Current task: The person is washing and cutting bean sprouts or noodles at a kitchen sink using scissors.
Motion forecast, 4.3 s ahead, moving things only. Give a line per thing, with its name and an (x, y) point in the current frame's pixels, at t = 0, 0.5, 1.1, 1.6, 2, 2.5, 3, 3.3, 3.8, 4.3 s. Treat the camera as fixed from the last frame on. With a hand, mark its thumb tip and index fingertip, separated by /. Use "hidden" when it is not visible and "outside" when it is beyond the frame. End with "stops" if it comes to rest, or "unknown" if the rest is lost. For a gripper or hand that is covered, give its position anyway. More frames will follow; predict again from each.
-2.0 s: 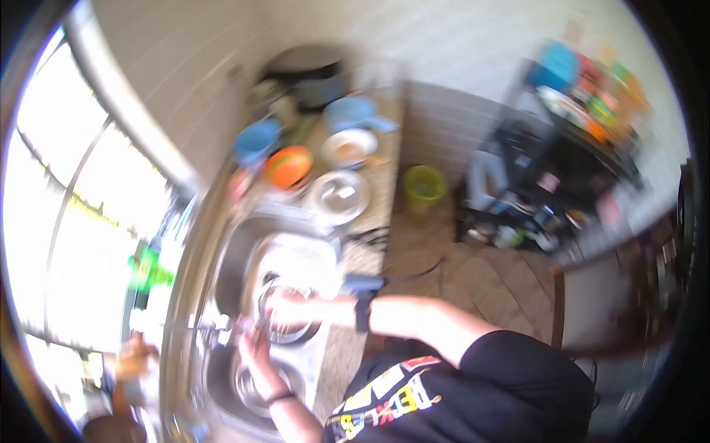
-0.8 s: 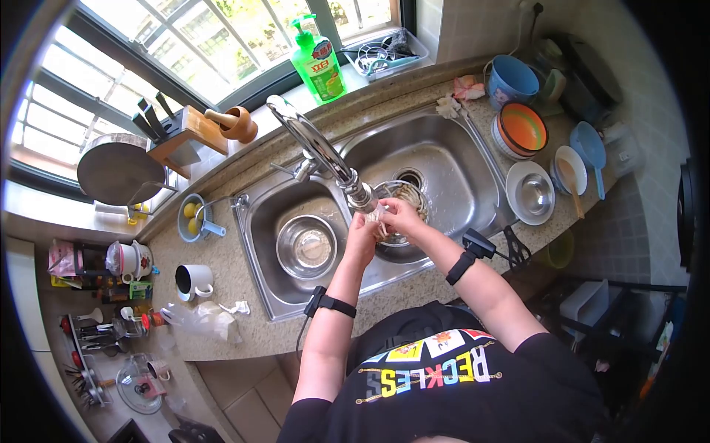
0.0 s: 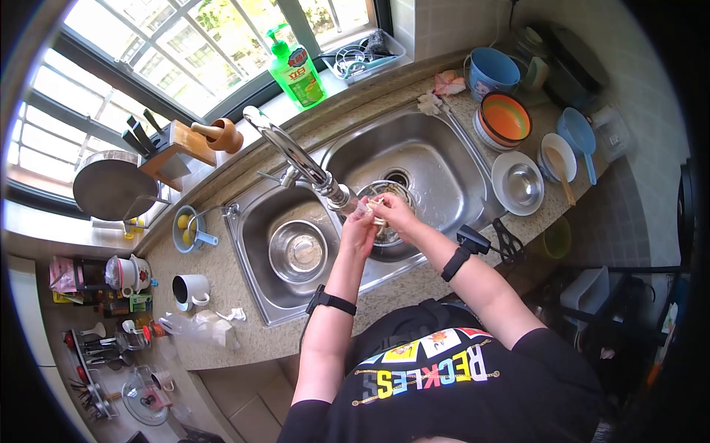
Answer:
handful of thin white mushrooms: (374, 215) (365, 221) (368, 208) (366, 219) (372, 218) (362, 224) (366, 217) (365, 214) (368, 217) (363, 211)
left hand: (370, 208)/(368, 195) (358, 204)/(355, 199) (373, 203)/(368, 190) (356, 196)/(359, 188) (363, 196)/(363, 193) (356, 199)/(364, 190) (356, 196)/(360, 193) (347, 192)/(359, 192) (364, 200)/(366, 194) (349, 191)/(355, 190)
right hand: (372, 202)/(371, 199) (363, 202)/(358, 205) (377, 190)/(362, 196) (369, 202)/(362, 199) (383, 199)/(374, 195) (366, 210)/(362, 192) (371, 215)/(367, 195) (374, 215)/(372, 202) stops

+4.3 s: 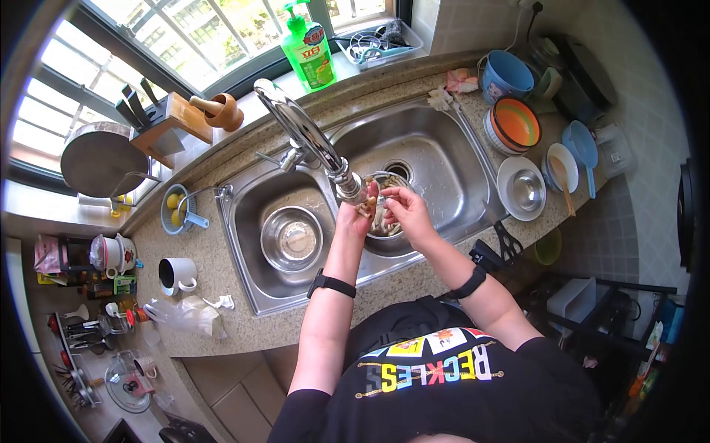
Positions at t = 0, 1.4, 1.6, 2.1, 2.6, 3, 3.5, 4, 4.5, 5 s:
handful of thin white mushrooms: (367, 202) (361, 219) (327, 228) (309, 224) (360, 194) (367, 213) (301, 235) (293, 238) stops
left hand: (353, 180)/(361, 179) (361, 189)/(364, 188) (320, 205)/(322, 202) (297, 207)/(302, 201) (364, 180)/(362, 178) (368, 194)/(371, 199) (291, 216)/(291, 212) (322, 211)/(330, 209) (370, 193)/(379, 188) (374, 206)/(377, 201)
right hand: (387, 198)/(382, 191) (396, 182)/(395, 179) (380, 186)/(380, 180) (373, 191)/(375, 184) (368, 210)/(368, 207) (378, 202)/(373, 194) (370, 206)/(368, 204) (373, 196)/(372, 193) (393, 206)/(391, 202) (384, 201)/(381, 198)

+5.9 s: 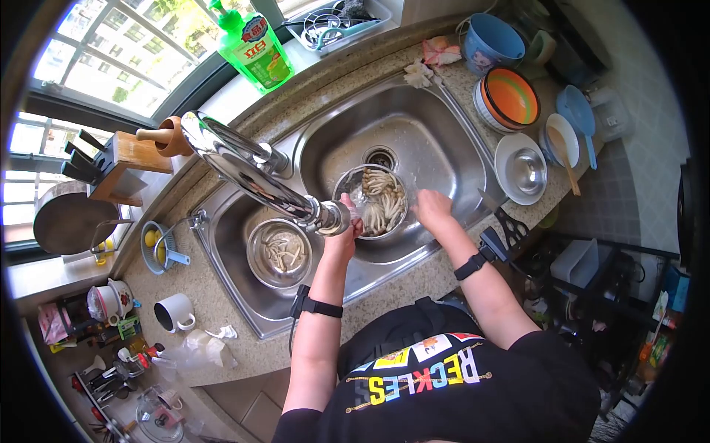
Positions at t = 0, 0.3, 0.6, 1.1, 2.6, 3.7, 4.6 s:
left hand: (343, 193)/(352, 205) (348, 203)/(352, 203) (336, 212)/(340, 216) (335, 197)/(341, 194) (361, 216)/(359, 218) (287, 232)/(278, 225) (351, 214)/(352, 209)
right hand: (411, 202)/(414, 199) (365, 176)/(357, 166) (355, 167)/(349, 164) (344, 188)/(347, 185) (364, 208)/(368, 207) (395, 176)/(394, 173) (372, 189)/(368, 191)

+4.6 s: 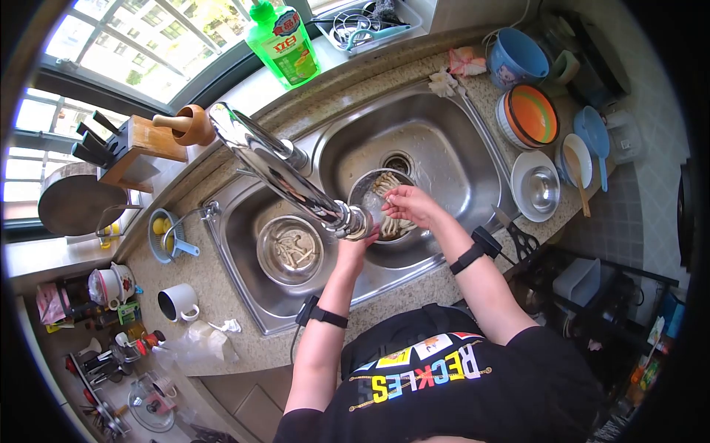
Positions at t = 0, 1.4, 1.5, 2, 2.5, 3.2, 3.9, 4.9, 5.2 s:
left hand: (367, 217)/(368, 212) (375, 215)/(376, 207) (379, 211)/(378, 202) (363, 223)/(368, 223) (371, 224)/(377, 236) (382, 226)/(387, 233) (344, 211)/(343, 205) (379, 215)/(381, 217) (380, 226)/(384, 231)
right hand: (390, 195)/(385, 196) (405, 190)/(407, 189) (390, 194)/(394, 195) (371, 206)/(373, 209) (388, 218)/(383, 217) (392, 225)/(394, 222) (422, 221)/(420, 218) (391, 212)/(392, 210) (389, 229)/(387, 224)

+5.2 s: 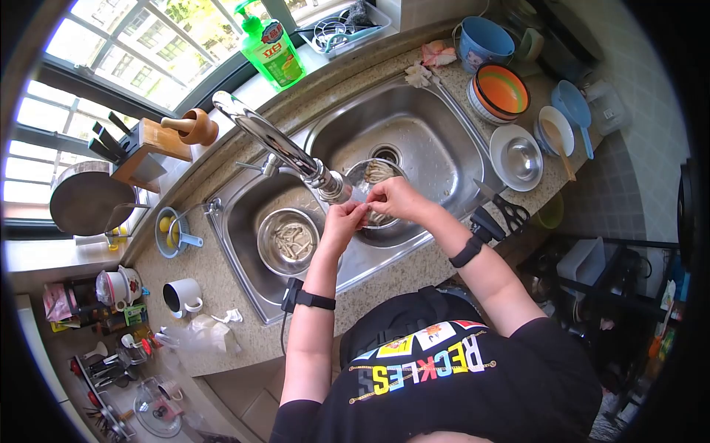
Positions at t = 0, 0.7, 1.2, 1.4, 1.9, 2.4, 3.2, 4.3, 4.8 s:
clump of thin white mushrooms: hidden hidden hidden hidden hidden (394, 184) (360, 204) (364, 209) (368, 217)
left hand: (364, 200)/(369, 206) (362, 187)/(367, 184) (356, 173)/(368, 181) (356, 174)/(365, 174) (354, 175)/(362, 176) (308, 209)/(306, 202) (347, 199)/(347, 191) (374, 205)/(373, 208) (376, 211)/(378, 210)
right hand: (372, 201)/(370, 198) (421, 198)/(424, 192) (412, 198)/(416, 193) (411, 194)/(411, 190) (384, 196)/(384, 189) (392, 199)/(390, 192) (368, 199)/(359, 193) (444, 208)/(447, 206) (518, 222)/(522, 205)

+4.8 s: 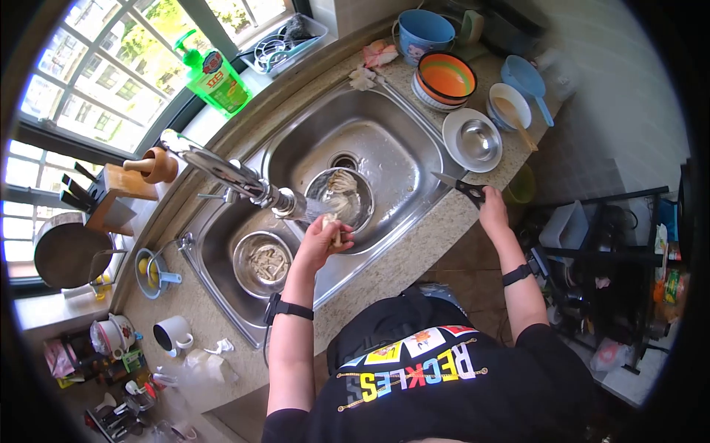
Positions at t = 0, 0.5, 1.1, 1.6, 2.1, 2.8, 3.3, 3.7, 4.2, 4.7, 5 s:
black kitchen scissors: (468, 190) (470, 193) (404, 242) (381, 248) (399, 247) (466, 196) (403, 241) (387, 244) (392, 246) (468, 205) (481, 198)
clump of thin white mushrooms: (332, 226) (324, 217) (337, 217) (340, 218) (348, 212) (327, 220) (330, 216) (337, 217) (337, 216) (329, 214) (325, 220)
left hand: (338, 219)/(341, 218) (337, 218)/(334, 221) (344, 218)/(338, 218) (341, 225)/(332, 223) (351, 219)/(344, 216) (323, 204)/(323, 207) (345, 217)/(338, 217) (352, 220)/(345, 218) (350, 218)/(343, 220) (332, 202)/(330, 201) (324, 201)/(324, 203)
right hand: (486, 202)/(487, 185) (478, 207)/(483, 197) (404, 261)/(408, 249) (386, 275)/(401, 260) (393, 257)/(406, 258) (469, 209)/(480, 207) (404, 253)/(418, 248) (392, 265)/(406, 256) (396, 261)/(408, 259) (470, 222)/(481, 220) (484, 215)/(494, 213)

